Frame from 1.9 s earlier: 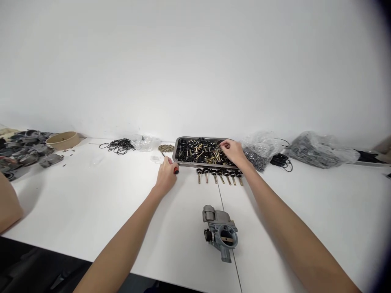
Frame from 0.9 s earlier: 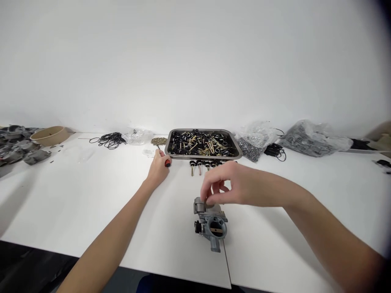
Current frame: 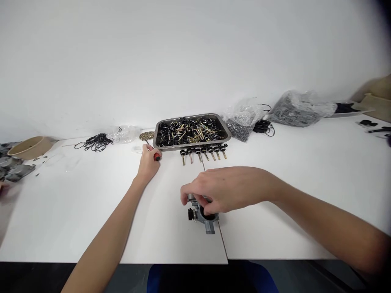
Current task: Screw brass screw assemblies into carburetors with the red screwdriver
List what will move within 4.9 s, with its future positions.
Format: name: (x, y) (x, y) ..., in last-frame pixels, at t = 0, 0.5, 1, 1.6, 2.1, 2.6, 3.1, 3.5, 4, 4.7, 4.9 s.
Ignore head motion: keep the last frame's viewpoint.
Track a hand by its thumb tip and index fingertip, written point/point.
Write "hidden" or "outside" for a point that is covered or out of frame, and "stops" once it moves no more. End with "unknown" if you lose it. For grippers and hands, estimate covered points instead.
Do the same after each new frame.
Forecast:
red-handled screwdriver: (153, 152) (154, 152) (154, 152) (158, 157) (134, 147) (124, 144) (117, 141) (120, 141) (121, 144) (110, 139) (126, 142)
left hand: (155, 160)/(161, 157) (154, 160)/(161, 157) (154, 160)/(161, 157) (161, 166)/(165, 165) (140, 153)/(143, 145) (128, 141)/(125, 141) (120, 138)/(119, 140) (121, 139)/(120, 140) (123, 142)/(123, 141) (114, 137)/(106, 143) (123, 139)/(119, 142)
right hand: (211, 207)/(190, 207) (211, 207)/(192, 199) (213, 207)/(196, 201) (212, 205)/(197, 201) (211, 206)/(196, 202) (195, 197)/(194, 195) (195, 166)/(197, 176) (195, 167)/(197, 177) (195, 168)/(197, 178) (197, 168)/(198, 175) (196, 169)/(197, 174)

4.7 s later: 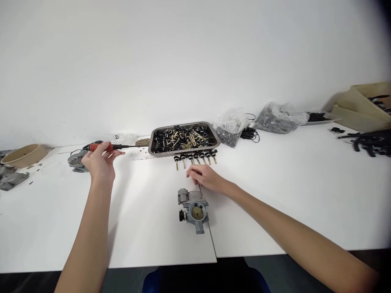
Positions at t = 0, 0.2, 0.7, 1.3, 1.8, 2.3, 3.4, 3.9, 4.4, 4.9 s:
red-handled screwdriver: (108, 146) (123, 149) (158, 161) (159, 161) (159, 161) (162, 159) (158, 159) (113, 135) (132, 112) (186, 156)
tiny brass screw: hidden hidden (189, 175) (188, 174) (188, 175) (190, 175) (185, 177) (158, 162) (184, 174) (193, 196)
left hand: (111, 144)/(105, 150) (120, 147)/(117, 149) (154, 155)/(154, 156) (156, 155)/(155, 157) (157, 155)/(156, 157) (162, 153)/(160, 155) (160, 152)/(157, 156) (111, 123)/(113, 136) (134, 97)/(146, 110) (179, 127)/(194, 155)
right hand: (188, 172)/(189, 179) (187, 173)/(189, 178) (186, 178)/(184, 170) (186, 176)/(190, 176) (186, 178)/(190, 178) (188, 177)/(193, 179) (186, 180)/(186, 173) (210, 239)/(175, 197) (199, 233)/(180, 214) (198, 230)/(180, 214)

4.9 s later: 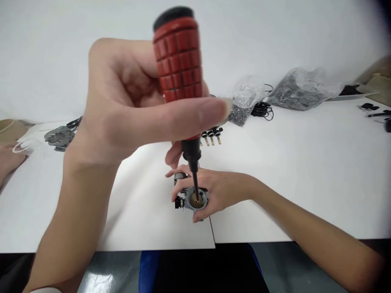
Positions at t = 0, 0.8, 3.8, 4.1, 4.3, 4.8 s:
right hand: (197, 222)/(175, 202) (196, 221)/(175, 200) (195, 203)/(176, 189) (197, 202)/(176, 192) stops

